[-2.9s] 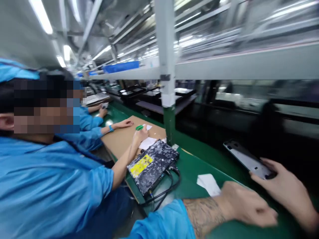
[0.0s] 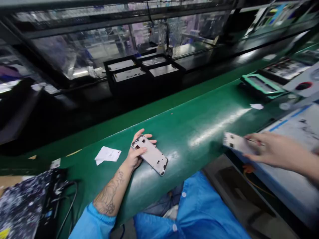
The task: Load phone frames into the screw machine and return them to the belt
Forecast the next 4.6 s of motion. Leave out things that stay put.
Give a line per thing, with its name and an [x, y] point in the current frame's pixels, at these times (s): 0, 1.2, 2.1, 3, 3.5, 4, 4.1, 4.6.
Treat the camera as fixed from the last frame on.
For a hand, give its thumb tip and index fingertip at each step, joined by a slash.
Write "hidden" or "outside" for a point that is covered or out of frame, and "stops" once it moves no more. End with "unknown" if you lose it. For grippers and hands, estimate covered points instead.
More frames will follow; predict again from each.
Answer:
silver phone frame: [150, 155] outside outside outside outside hidden hidden hidden
silver phone frame: [240, 143] [197, 127] [197, 127] [197, 127] [197, 127] [186, 105] [181, 99] [182, 94]
left hand: [147, 148]/[144, 131] [150, 145]/[149, 135] unknown
right hand: [240, 149]/[253, 142] outside outside outside [287, 209]/[283, 201] [181, 126]/[181, 117] [175, 115]/[177, 108] [153, 109]/[154, 107]

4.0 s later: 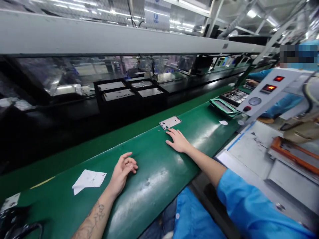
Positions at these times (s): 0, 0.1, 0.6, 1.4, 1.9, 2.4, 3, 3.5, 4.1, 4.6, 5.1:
silver phone frame: [170, 123] [166, 118] [193, 101] stops
silver phone frame: hidden hidden hidden outside outside outside outside outside outside outside [42, 147]
left hand: [133, 162]/[131, 153] [132, 163]/[131, 154] [131, 152]/[131, 149] [113, 150]/[111, 153] [115, 149]/[113, 153] [114, 150]/[112, 153] [114, 150]/[112, 155] [114, 151]/[113, 154] [115, 154]/[111, 158] [136, 162]/[127, 172] [143, 176]/[134, 177]
right hand: [167, 141]/[166, 133] [162, 131]/[162, 125] [141, 127]/[142, 125] [110, 154]/[110, 153] [110, 153]/[114, 148] [111, 152]/[115, 146] [112, 152]/[114, 148] [112, 152]/[113, 150] [112, 155]/[111, 154] [104, 151]/[102, 144] [75, 148]/[71, 130]

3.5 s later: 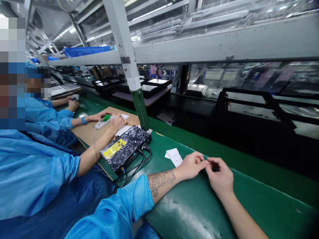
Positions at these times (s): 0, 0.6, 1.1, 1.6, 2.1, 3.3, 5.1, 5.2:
silver phone frame: [166, 119] [166, 119] [166, 119] [174, 118] [210, 141] [260, 219] stops
left hand: [207, 162]/[202, 162] [205, 164]/[199, 163] [222, 200]/[206, 193] [218, 223]/[208, 208] [223, 219]/[212, 209] [223, 219]/[240, 208] unknown
right hand: [206, 162]/[207, 160] [204, 164]/[203, 161] [196, 151]/[197, 144] [179, 130]/[185, 118] [219, 162]/[230, 146] outside/[292, 238] unknown

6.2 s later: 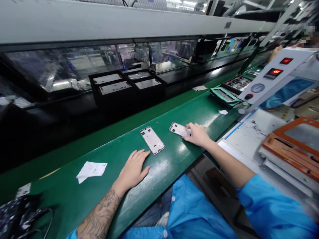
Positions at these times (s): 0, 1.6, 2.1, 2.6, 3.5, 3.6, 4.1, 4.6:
silver phone frame: [181, 131] [173, 127] [173, 127] [173, 127] [153, 120] [143, 119] [122, 118] [127, 117]
silver phone frame: [152, 140] [294, 153] [305, 160] [305, 160] hidden hidden hidden hidden
orange hinged fixture lid: [302, 135] [302, 135] [305, 157] [304, 160] hidden hidden hidden hidden
right hand: [183, 137]/[185, 130] [297, 158]/[297, 141] outside outside [159, 124]/[163, 114] [150, 121]/[153, 112] [138, 122]/[137, 113] [137, 124]/[136, 113]

